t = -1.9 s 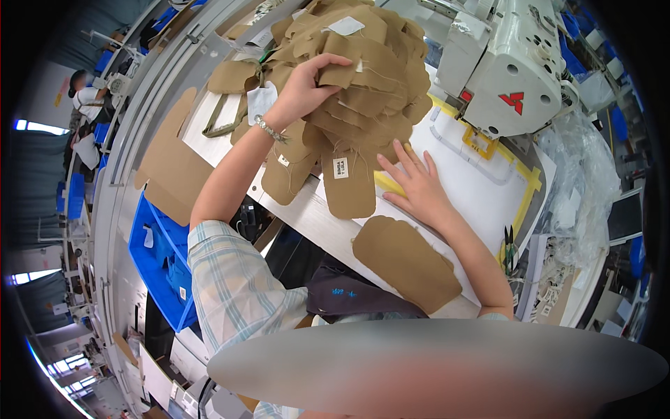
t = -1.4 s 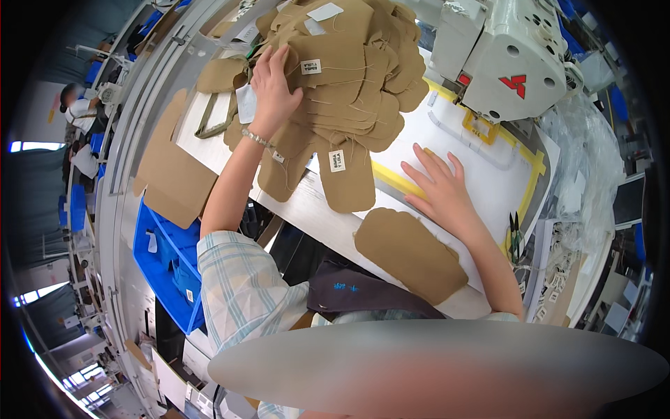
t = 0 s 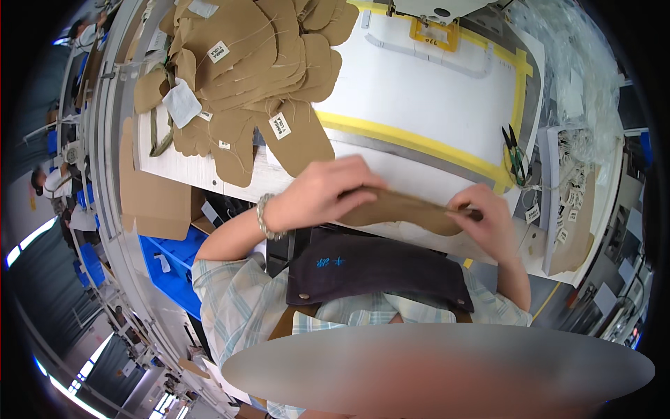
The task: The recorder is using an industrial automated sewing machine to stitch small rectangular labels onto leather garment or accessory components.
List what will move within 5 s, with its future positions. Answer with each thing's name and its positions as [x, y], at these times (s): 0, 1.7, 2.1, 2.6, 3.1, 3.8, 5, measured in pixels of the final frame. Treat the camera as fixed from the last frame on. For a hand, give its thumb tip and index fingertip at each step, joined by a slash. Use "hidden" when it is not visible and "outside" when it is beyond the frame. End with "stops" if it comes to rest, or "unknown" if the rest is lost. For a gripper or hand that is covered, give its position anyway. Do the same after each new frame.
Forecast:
stack of plain tan leather pieces: [403, 208] [417, 159] [423, 159] [417, 166] stops
plain tan leather piece: hidden hidden [425, 149] [423, 145] [433, 87] [429, 48] [428, 49]
left hand: [362, 197]/[381, 183] [405, 123]/[423, 83] [396, 129]/[410, 119] [381, 141]/[397, 104] [379, 82]/[396, 68] [381, 25]/[384, 15] [371, 27]/[370, 23]
right hand: [453, 216]/[454, 207] [423, 120]/[423, 103] [456, 122]/[456, 103] [464, 175]/[476, 157] [486, 94]/[483, 76] [477, 51]/[471, 41] [484, 54]/[479, 45]

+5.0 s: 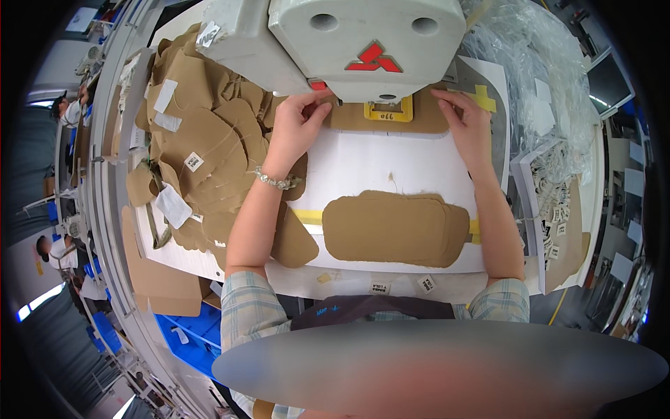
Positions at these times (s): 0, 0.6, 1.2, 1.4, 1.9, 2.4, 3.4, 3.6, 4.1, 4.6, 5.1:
plain tan leather piece: [385, 115] [392, 185] [398, 222] [401, 237] [406, 217] [399, 207] [399, 204] [399, 204] hidden hidden hidden
tan leather piece with sewn label: [201, 151] [201, 151] [201, 151] [201, 151] [201, 151] [201, 151] [205, 170] [272, 266] [353, 264] [358, 265] [351, 253]
left hand: [327, 107]/[325, 103] [322, 192]/[334, 177] [329, 239]/[340, 219] [341, 254]/[350, 231] [350, 225]/[346, 185] [343, 203]/[340, 173] [174, 178]/[174, 169] [233, 242]/[237, 230] [291, 254]/[290, 248] [298, 245]/[291, 230] [299, 240]/[285, 194]
right hand: [441, 103]/[435, 94] [460, 190]/[452, 185] [468, 227]/[463, 221] [466, 238]/[462, 234] [466, 221]/[459, 214] [460, 202]/[450, 195] [385, 271]/[373, 260] [331, 298]/[302, 275] [415, 247]/[404, 226] [426, 243]/[417, 226] [426, 225]/[411, 212]

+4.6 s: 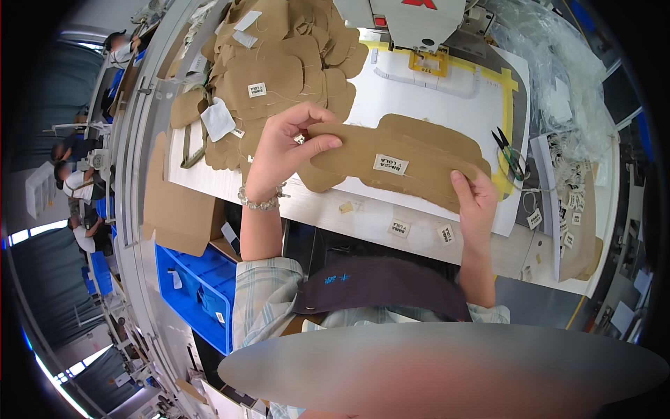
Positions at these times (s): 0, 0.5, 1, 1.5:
tan leather piece with sewn label: [392, 162] [386, 155] [386, 153] [363, 157]
left hand: [338, 140]/[336, 126] [341, 134]/[338, 93] [328, 141]/[336, 112] [315, 132]/[312, 137]
right hand: [453, 173]/[445, 157] [453, 161]/[441, 150] [448, 179]/[435, 171] [414, 216]/[395, 207]

